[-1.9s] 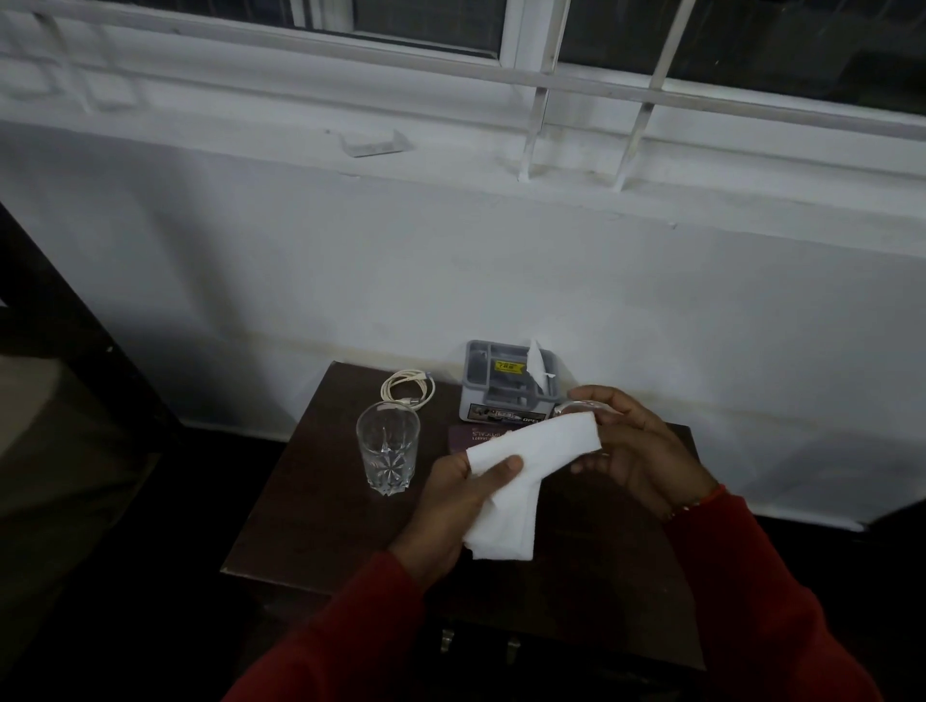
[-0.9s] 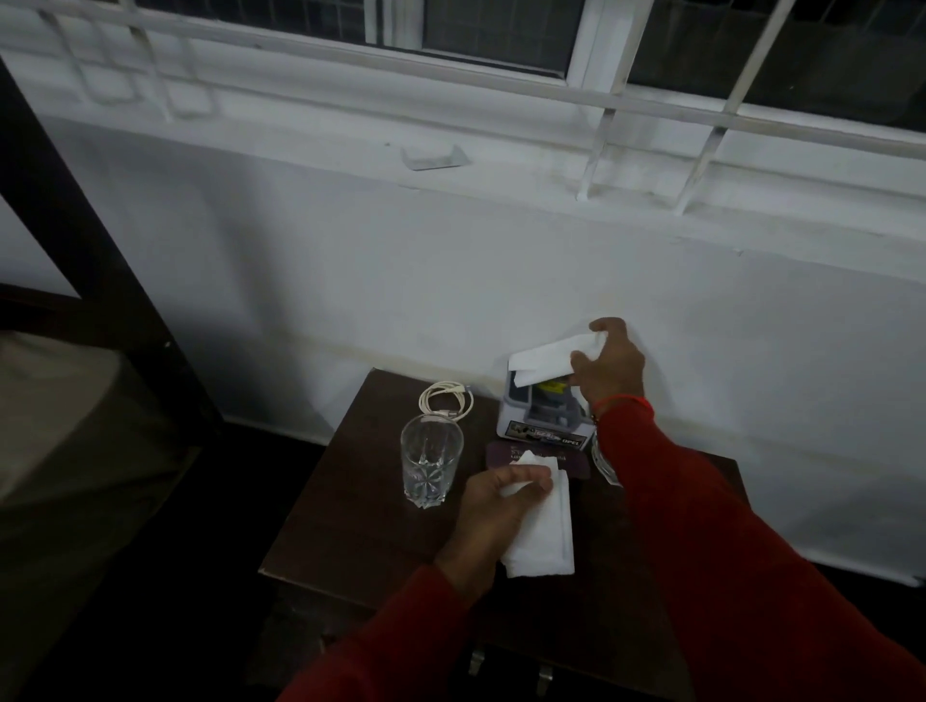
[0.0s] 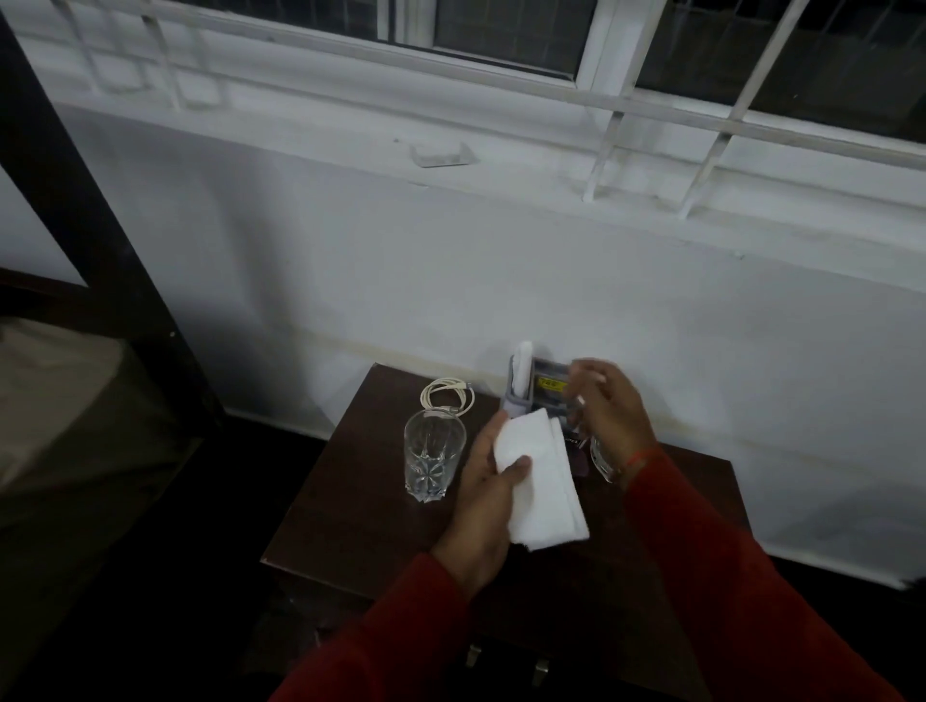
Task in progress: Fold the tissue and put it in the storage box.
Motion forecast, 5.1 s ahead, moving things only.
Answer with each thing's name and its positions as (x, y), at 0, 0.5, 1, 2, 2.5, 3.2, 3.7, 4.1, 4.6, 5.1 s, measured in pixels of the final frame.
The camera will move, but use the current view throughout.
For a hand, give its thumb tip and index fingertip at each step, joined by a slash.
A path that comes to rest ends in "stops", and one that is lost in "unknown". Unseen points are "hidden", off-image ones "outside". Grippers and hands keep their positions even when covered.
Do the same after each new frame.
wide folded white tissue: (541, 479) (554, 443) (563, 335) (594, 339) (664, 346) (583, 349) (580, 348) (560, 345) (561, 351) (560, 359)
left hand: (528, 464)/(515, 416) (538, 445)/(522, 414) (535, 446)/(545, 443) (546, 461)/(555, 465) (548, 465)/(558, 468) (551, 470)/(558, 470) (555, 471)/(560, 473) (554, 472)/(560, 475) (559, 479)/(564, 481) (561, 480)/(566, 482)
right hand: (572, 370)/(570, 367) (584, 469)/(582, 446) (582, 361)/(584, 350) (613, 359)/(621, 360) (696, 337)/(698, 345) (616, 346)/(627, 327) (600, 328)/(587, 329) (569, 323)/(559, 320) (587, 334)/(563, 325) (585, 361)/(557, 356)

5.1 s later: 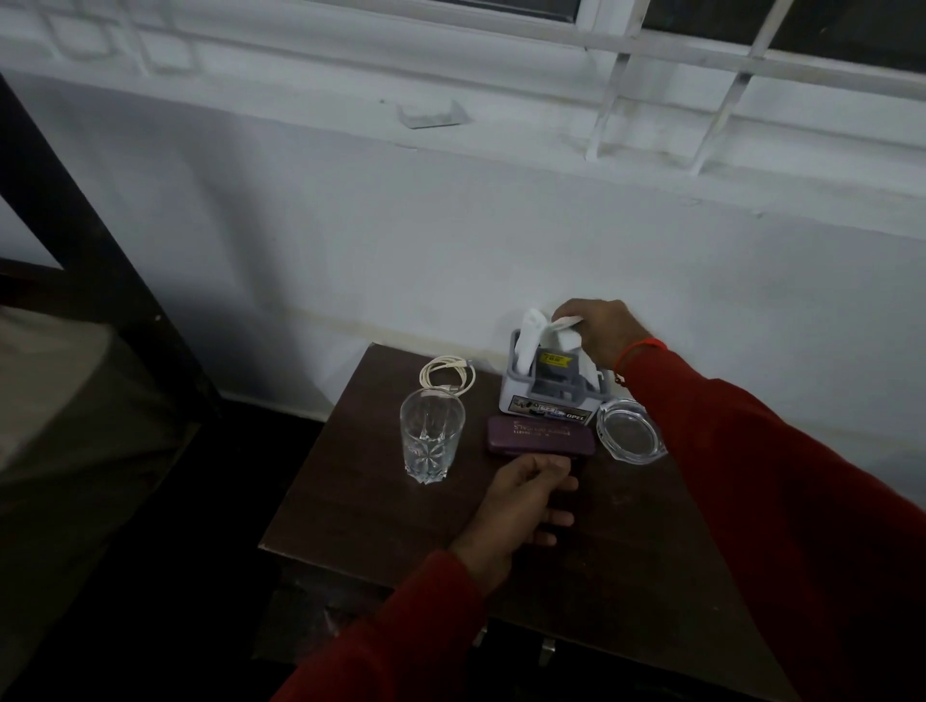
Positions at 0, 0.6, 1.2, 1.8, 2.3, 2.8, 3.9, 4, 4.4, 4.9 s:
wide folded white tissue: (564, 333) (572, 339) (565, 338) (561, 331) (565, 329) (566, 332) (576, 330) (576, 330) (573, 312) (581, 316)
right hand: (591, 334)/(561, 329) (612, 339)/(586, 332) (594, 330)/(576, 324) (584, 316)/(567, 311) (587, 306)/(579, 299) (576, 315)/(568, 307) (628, 361)/(633, 372) (613, 339)/(629, 346) (566, 345)/(554, 327) (577, 367)/(556, 342)

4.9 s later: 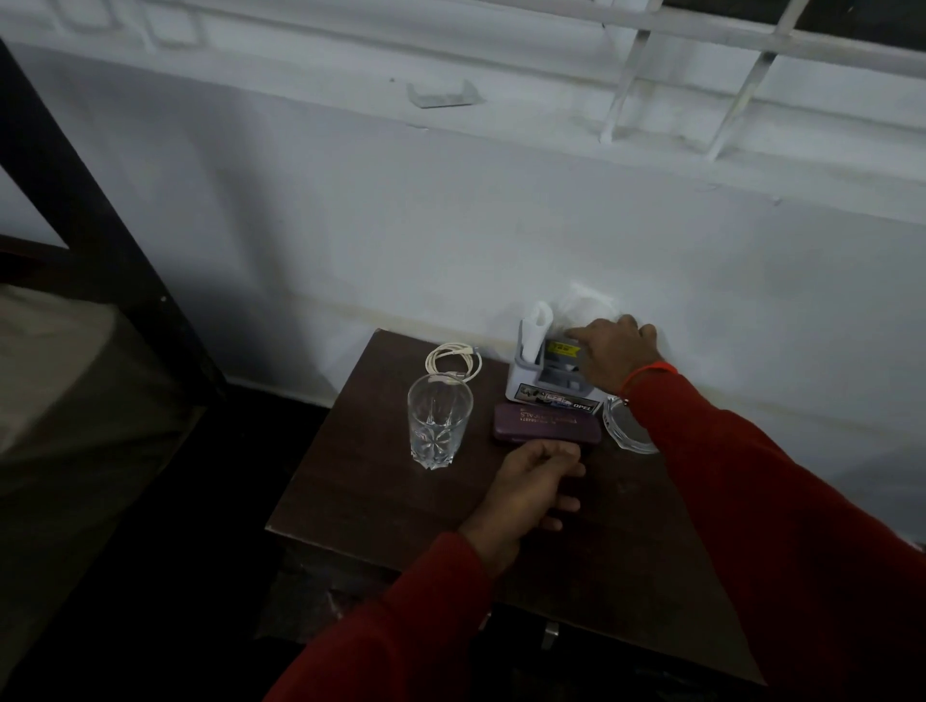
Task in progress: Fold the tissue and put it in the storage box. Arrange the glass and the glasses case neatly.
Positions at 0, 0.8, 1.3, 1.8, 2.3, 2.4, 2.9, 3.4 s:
clear drinking glass: (438, 421) (438, 421) (498, 370) (694, 373) (656, 398) stops
maroon glasses case: (547, 424) (547, 424) (547, 424) (547, 424) (547, 424) (547, 424) (553, 429) (559, 442)
left hand: (576, 445)/(581, 450) (538, 480)/(558, 480) (537, 431)/(546, 433) (543, 427)/(546, 425) (541, 429)/(547, 422) (540, 429)/(546, 422) (549, 462)/(533, 414) (553, 464)/(539, 435)
right hand: (585, 355)/(564, 330) (428, 449)/(425, 367) (492, 380)/(533, 297) (678, 371)/(738, 323) (641, 394)/(691, 356) (640, 395)/(689, 359) (561, 473)/(558, 421) (578, 487)/(564, 442)

